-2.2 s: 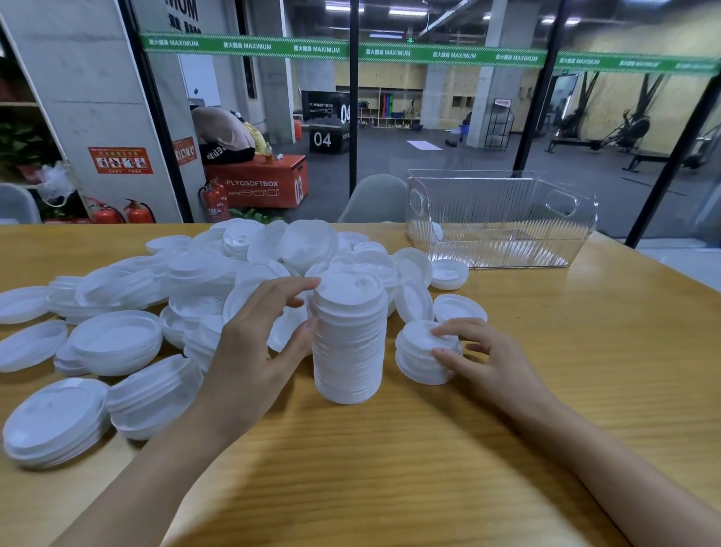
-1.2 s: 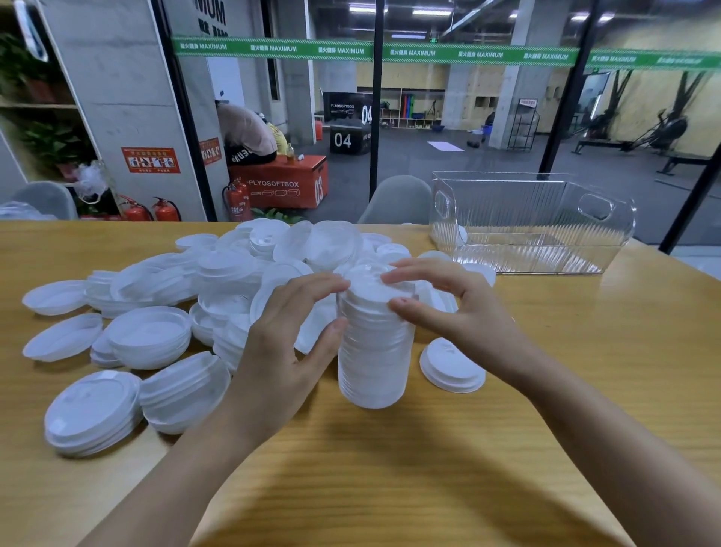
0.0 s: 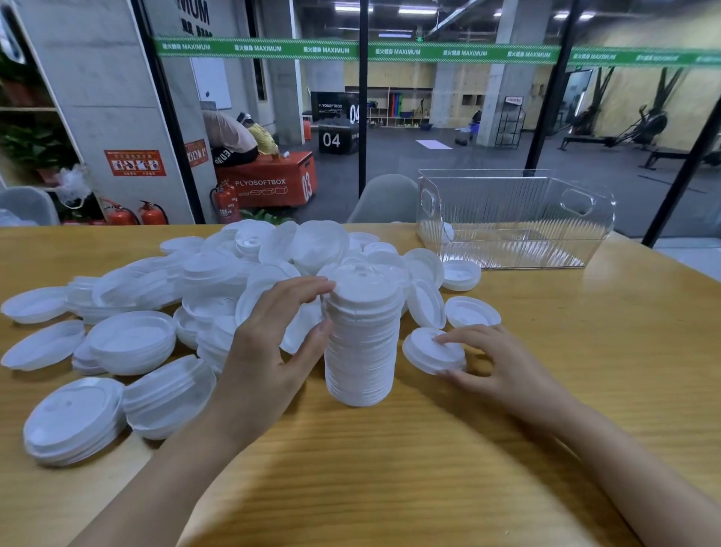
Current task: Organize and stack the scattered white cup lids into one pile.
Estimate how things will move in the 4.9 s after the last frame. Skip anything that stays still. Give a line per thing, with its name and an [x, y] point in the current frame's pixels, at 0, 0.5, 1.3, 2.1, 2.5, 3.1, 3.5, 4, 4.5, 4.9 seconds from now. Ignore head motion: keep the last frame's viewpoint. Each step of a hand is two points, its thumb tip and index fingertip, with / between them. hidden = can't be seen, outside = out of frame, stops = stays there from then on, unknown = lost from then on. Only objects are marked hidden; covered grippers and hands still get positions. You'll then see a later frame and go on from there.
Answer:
white cup lids: [434, 351] [431, 266] [365, 279] [365, 279] [365, 279] [365, 279] [365, 279] hidden hidden hidden
white cup lids: [426, 306] [426, 306] hidden [426, 305] [426, 330] [428, 332] [437, 294] [363, 269] [365, 277] [365, 277]
left hand: [327, 323]/[333, 282] [328, 321]/[334, 283] [326, 321]/[329, 280] [328, 323]/[333, 277] [327, 325]/[332, 279] [328, 325]/[333, 278] [327, 325]/[332, 278] [324, 323]/[314, 261] [329, 328]/[329, 272] [329, 328]/[329, 274]
right hand: [438, 375]/[434, 346] [444, 289]/[433, 265] [373, 309]/[365, 275] [421, 322]/[421, 309] [445, 318]/[444, 302] [425, 357]/[425, 316] [437, 307]/[436, 284] [372, 299]/[360, 258] [372, 313]/[363, 267] [418, 304]/[420, 268]

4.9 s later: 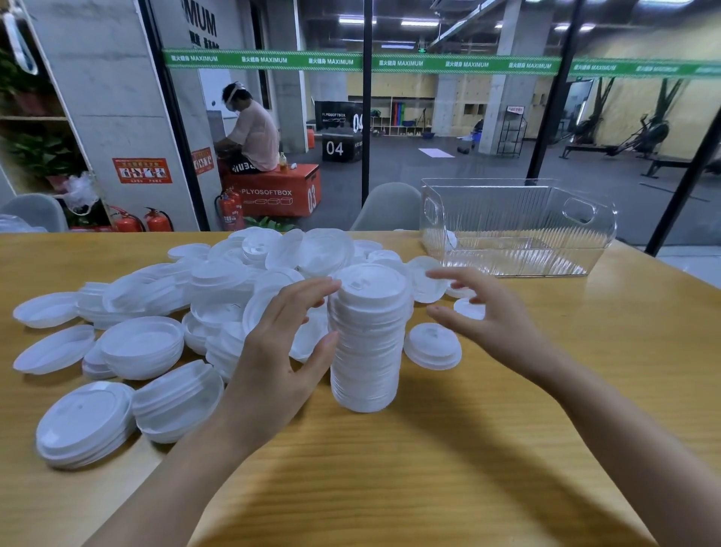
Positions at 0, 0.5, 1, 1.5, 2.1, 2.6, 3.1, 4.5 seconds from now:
white cup lids: [433, 345] [430, 343] [438, 277] [367, 278] [371, 278] [371, 278] [371, 278] hidden
white cup lids: [470, 309] [470, 309] [470, 309] [470, 309] [470, 309] [460, 309] [439, 350] [366, 271]
left hand: [336, 334]/[337, 281] [338, 334]/[338, 280] [336, 334]/[337, 280] [334, 331]/[325, 270] [335, 333]/[337, 279] [338, 333]/[338, 280] [337, 334]/[337, 281] [339, 333]/[326, 269]
right hand: [423, 311]/[425, 276] [431, 357]/[429, 326] [453, 292]/[444, 278] [390, 297]/[377, 270] [435, 281]/[432, 261] [453, 329]/[448, 321] [442, 353]/[437, 320] [378, 297]/[366, 265]

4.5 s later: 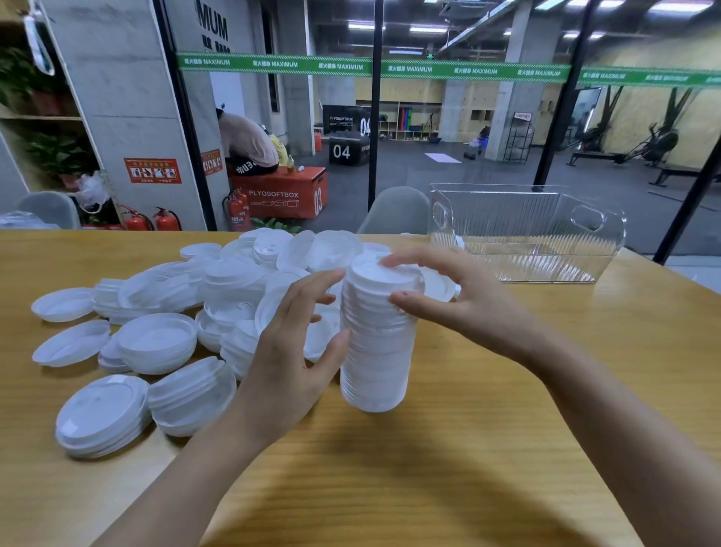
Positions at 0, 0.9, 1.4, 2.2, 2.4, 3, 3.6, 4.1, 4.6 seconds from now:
white cup lids: [439, 285] [435, 283] [445, 313] [452, 328] [451, 330] [405, 254] [383, 270] [382, 268] hidden
left hand: [352, 332]/[342, 270] [351, 335]/[353, 276] [352, 336]/[354, 278] [353, 336]/[355, 278] [354, 336]/[356, 278] [352, 335]/[341, 269] [351, 334]/[346, 271] [364, 397]/[338, 333] [366, 413]/[331, 346]
right hand: [392, 297]/[380, 267] [444, 313]/[429, 308] [475, 297]/[462, 297] [450, 348]/[450, 320] [450, 347]/[444, 321] [411, 280]/[402, 244] [386, 301]/[375, 262] [425, 390]/[434, 305] [392, 418]/[416, 337]

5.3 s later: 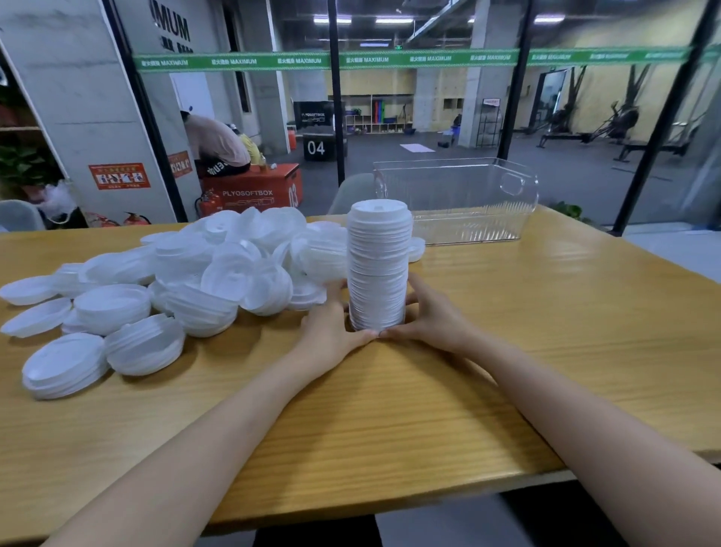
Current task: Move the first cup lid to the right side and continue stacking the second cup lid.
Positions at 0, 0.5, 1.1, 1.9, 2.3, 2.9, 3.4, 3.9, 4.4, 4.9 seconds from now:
tall stack of white cup lids: [379, 266] [502, 230] [498, 213] stops
short stack of white cup lids: hidden hidden hidden hidden [326, 254] [364, 256] [388, 298] [375, 278] [316, 343] [317, 346]
white cup lids: hidden hidden hidden hidden hidden hidden [374, 308] [359, 304] [359, 304] [370, 290]
left hand: [380, 332]/[347, 281] [496, 280]/[472, 240] [488, 255]/[469, 222] [355, 295]/[358, 273] [269, 303]/[277, 279] [266, 310]/[272, 283] [281, 321]/[289, 293] [285, 325]/[295, 299] [304, 362]/[316, 320] [307, 367]/[314, 322]
right hand: [378, 335]/[387, 270] [488, 282]/[508, 236] [490, 260]/[510, 227] [380, 303]/[390, 260] [330, 290]/[333, 245] [358, 258]/[362, 252] [374, 302]/[375, 275] [362, 299]/[366, 255] [340, 321]/[349, 292] [364, 308]/[368, 253]

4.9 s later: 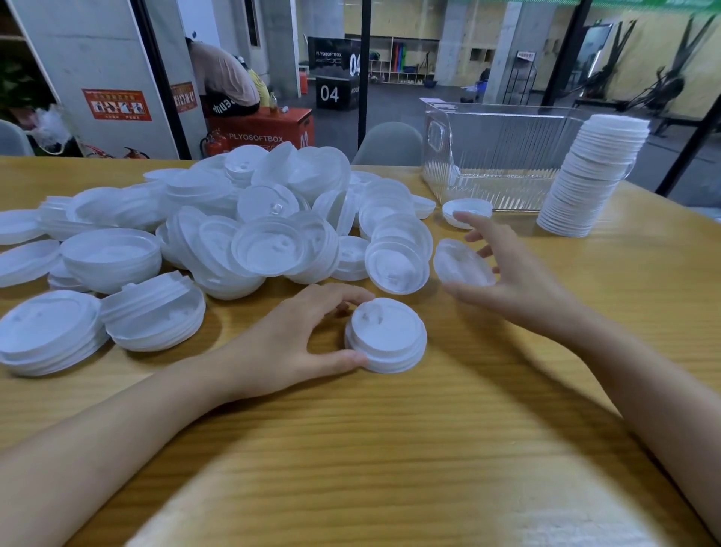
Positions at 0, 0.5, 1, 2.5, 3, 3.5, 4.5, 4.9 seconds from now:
white cup lids: [463, 265] [404, 293] [386, 323] [384, 325] [384, 325] hidden hidden hidden
white cup lids: [397, 266] [397, 266] [397, 266] [441, 287] [434, 258] [386, 316] stops
white cup lids: [402, 231] [402, 231] [402, 231] [402, 231] [402, 231] [402, 231] [415, 244] [442, 273]
left hand: [369, 360]/[377, 300] [363, 362]/[357, 259] [368, 367]/[365, 264] [368, 368]/[376, 282] [365, 371]/[374, 282] [366, 374]/[364, 263] [366, 376]/[367, 273] [364, 374]/[368, 273]
right hand: [437, 286]/[447, 213] [412, 329]/[421, 270] [398, 363]/[377, 297] [463, 262]/[458, 255] [434, 285]/[427, 243] [397, 352]/[372, 301] [411, 290]/[402, 279] [464, 246]/[452, 253]

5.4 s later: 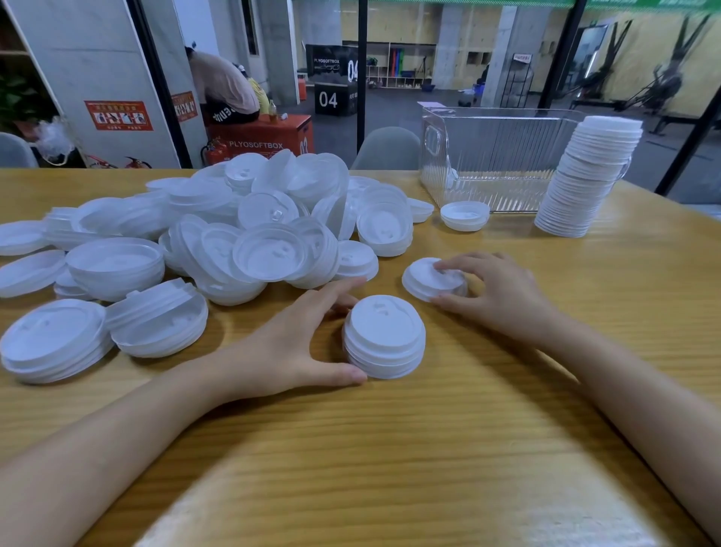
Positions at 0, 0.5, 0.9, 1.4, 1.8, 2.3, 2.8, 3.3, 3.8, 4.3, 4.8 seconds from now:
short stack of white cup lids: [384, 337] [385, 337] [385, 337] [410, 319] [413, 316] [404, 329] [405, 333] [405, 333] [404, 329] [424, 333] [417, 345]
white cup lids: [434, 280] [385, 311] [383, 319] [412, 308] hidden hidden hidden hidden hidden hidden hidden
white cup lids: [319, 253] [319, 253] [319, 253] [319, 253] [320, 236] [324, 259] [399, 292] [408, 315] [405, 313] [426, 317] [418, 327]
white cup lids: [269, 253] [269, 253] [269, 253] [269, 253] [269, 253] [269, 253] [269, 253] [269, 253] [289, 281] [300, 282] [293, 284]
left hand: [365, 378]/[367, 278] [364, 376]/[365, 273] [363, 375]/[366, 274] [351, 332]/[358, 280] [317, 269]/[356, 235] [340, 290]/[307, 249] [402, 316]/[384, 263] [409, 347]/[394, 291] [330, 316]/[322, 264] [295, 261]/[309, 239] [312, 303]/[293, 251]
right hand: [429, 296]/[431, 268] [405, 351]/[378, 305] [403, 360]/[374, 313] [423, 344]/[403, 298] [418, 361]/[402, 274] [410, 369]/[392, 287] [438, 371]/[432, 265] [434, 376]/[423, 279] [430, 373]/[420, 281] [429, 378]/[420, 280] [426, 391]/[406, 299]

